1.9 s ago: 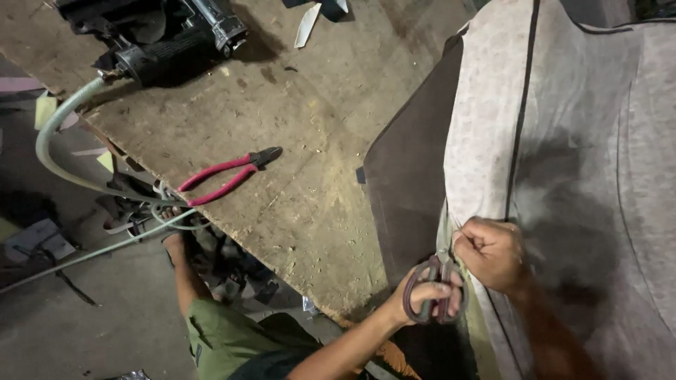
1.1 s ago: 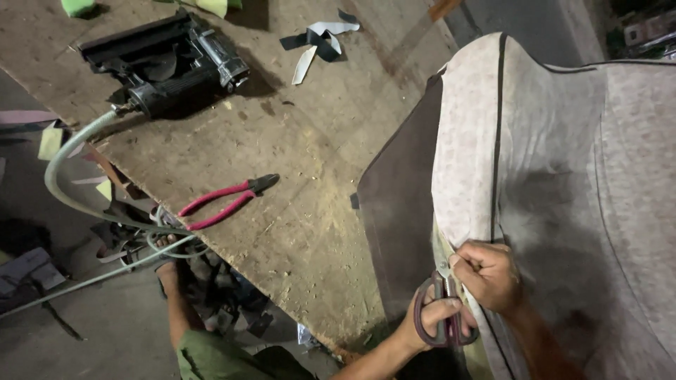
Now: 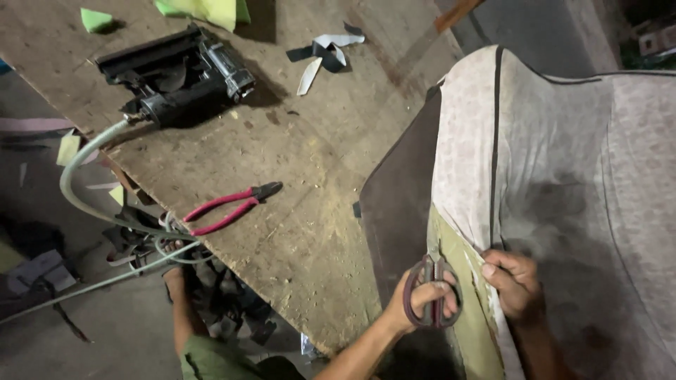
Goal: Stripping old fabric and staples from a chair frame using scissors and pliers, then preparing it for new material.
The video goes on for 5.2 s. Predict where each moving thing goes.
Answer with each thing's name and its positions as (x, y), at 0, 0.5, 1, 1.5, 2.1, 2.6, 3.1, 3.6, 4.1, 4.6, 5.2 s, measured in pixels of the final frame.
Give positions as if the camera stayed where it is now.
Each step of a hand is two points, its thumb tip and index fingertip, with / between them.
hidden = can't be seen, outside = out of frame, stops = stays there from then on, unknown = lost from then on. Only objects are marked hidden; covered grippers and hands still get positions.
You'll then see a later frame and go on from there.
dark-handled scissors: (432, 279) (421, 259) (415, 249) (415, 240) (413, 228) (412, 220) (414, 213) (401, 211) (409, 213) (421, 220) (422, 206)
grey fabric chair cover: (539, 216) (539, 215) (543, 217) (543, 212) (548, 203) (548, 205) (553, 206) (559, 197) (557, 173) (551, 169) (555, 176)
left hand: (448, 285)/(456, 283) (434, 267)/(441, 267) (427, 260)/(432, 257) (427, 252)/(432, 251) (423, 243)/(427, 239) (421, 235)/(426, 233) (422, 230)/(429, 225) (404, 234)/(412, 224) (412, 232)/(427, 226) (434, 235)/(441, 229) (433, 222)/(441, 215)
right hand: (484, 266)/(493, 284) (489, 266)/(492, 283) (494, 268)/(497, 283) (502, 267)/(497, 277) (514, 270)/(500, 276) (516, 267)/(500, 257) (460, 239)/(469, 254) (430, 188)/(461, 178) (445, 173)/(462, 181) (447, 165)/(473, 170) (460, 166)/(464, 179)

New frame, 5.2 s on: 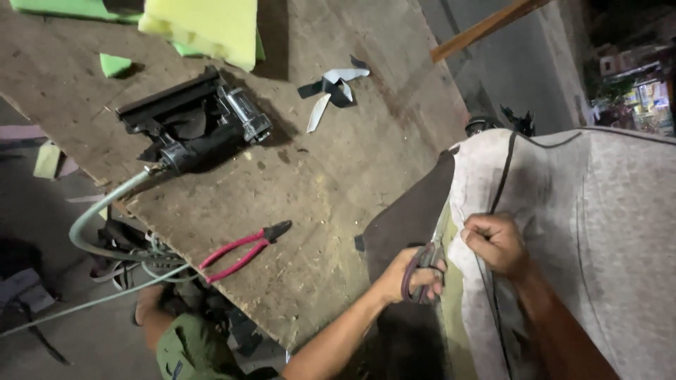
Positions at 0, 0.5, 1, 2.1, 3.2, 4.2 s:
dark-handled scissors: (428, 262) (430, 255) (431, 246) (425, 235) (425, 231) (425, 223)
grey fabric chair cover: (549, 253) (553, 244) (562, 239) (574, 225) (592, 215) (606, 214)
left hand: (437, 278)/(445, 271) (439, 272)/(446, 264) (447, 259)/(453, 255) (435, 253)/(437, 248) (437, 246)/(435, 246) (439, 238)/(437, 244)
right hand: (466, 233)/(469, 246) (478, 227)/(482, 240) (498, 224)/(497, 235) (477, 228)/(487, 242) (459, 196)/(490, 210) (471, 193)/(502, 207)

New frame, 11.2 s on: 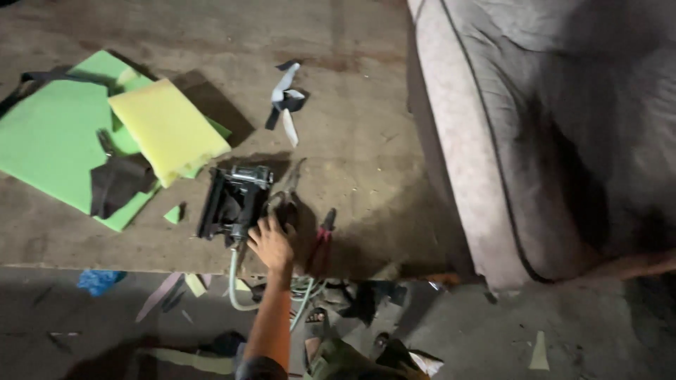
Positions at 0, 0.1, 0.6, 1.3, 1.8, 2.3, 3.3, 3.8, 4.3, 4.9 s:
dark-handled scissors: (285, 196) (285, 203) (354, 285) (488, 322) (483, 347) (470, 343) (473, 350) (478, 345) (479, 345) (429, 333)
left hand: (289, 225)/(273, 214) (287, 223)/(272, 213) (366, 291)/(363, 282) (481, 319)/(479, 313) (480, 332)/(491, 339) (473, 335)/(481, 345) (495, 365)/(494, 360) (499, 354)/(501, 353) (498, 349)/(506, 346) (436, 333)/(444, 324)
right hand: outside/(470, 369) outside/(475, 370) (583, 336)/(586, 324) (497, 376)/(492, 363) (504, 355)/(504, 355) (532, 308)/(594, 278) (494, 278)/(532, 254) (499, 289)/(532, 255) (499, 291)/(532, 256) (483, 282)/(533, 251)

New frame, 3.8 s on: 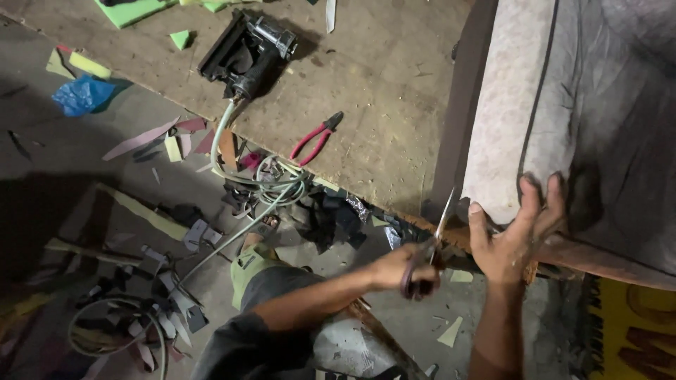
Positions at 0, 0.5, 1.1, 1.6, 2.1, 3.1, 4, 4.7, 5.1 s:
dark-handled scissors: (429, 254) (434, 246) (388, 232) (326, 161) (307, 103) stops
grey fabric chair cover: (570, 132) (570, 132) (570, 132) (570, 132) (570, 132) (570, 132) (632, 122) (611, 99) (594, 96)
left hand: (441, 273)/(442, 276) (446, 262)/(452, 266) (392, 240)/(402, 237) (335, 168)/(321, 171) (401, 178)/(400, 173) (438, 204)/(430, 199) (480, 148)/(464, 152) (476, 142)/(458, 162) (464, 179)/(457, 183)
right hand: (475, 205)/(523, 181) (474, 206)/(524, 181) (463, 197)/(525, 180) (476, 186)/(532, 184) (471, 195)/(528, 180) (469, 182)/(539, 185) (513, 140)/(561, 115) (503, 132)/(547, 104) (505, 130)/(549, 103)

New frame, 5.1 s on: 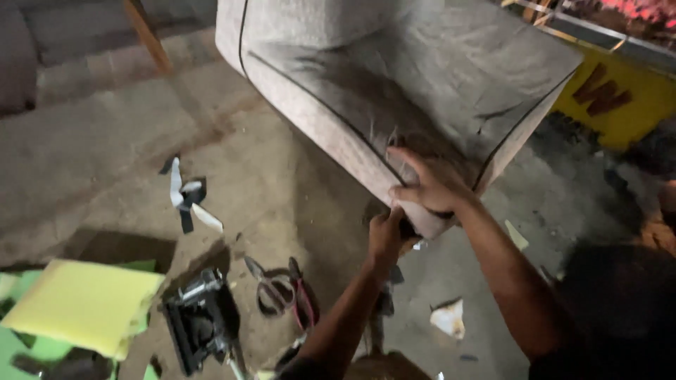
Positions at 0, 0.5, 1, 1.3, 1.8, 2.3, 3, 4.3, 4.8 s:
red-handled pliers: (301, 294) (301, 294) (301, 294) (301, 294) (301, 294) (301, 294) (301, 294) (298, 305) (326, 318)
grey fabric chair cover: (396, 90) (410, 94) (421, 105) (424, 108) (427, 106) (440, 110) (424, 122) stops
left hand: (405, 214)/(405, 216) (399, 216)/(399, 222) (418, 232)/(414, 239) (418, 237)/(410, 254) (416, 229)/(415, 241) (414, 231)/(413, 245) (402, 232)/(406, 240) (314, 310)/(304, 308) (332, 316)/(321, 310)
right hand: (391, 190)/(389, 146) (396, 192)/(392, 149) (398, 193)/(395, 152) (398, 195)/(395, 155) (412, 234)/(421, 179) (412, 224)/(421, 177) (414, 219)/(428, 182) (423, 247)/(413, 246) (416, 236)/(414, 239)

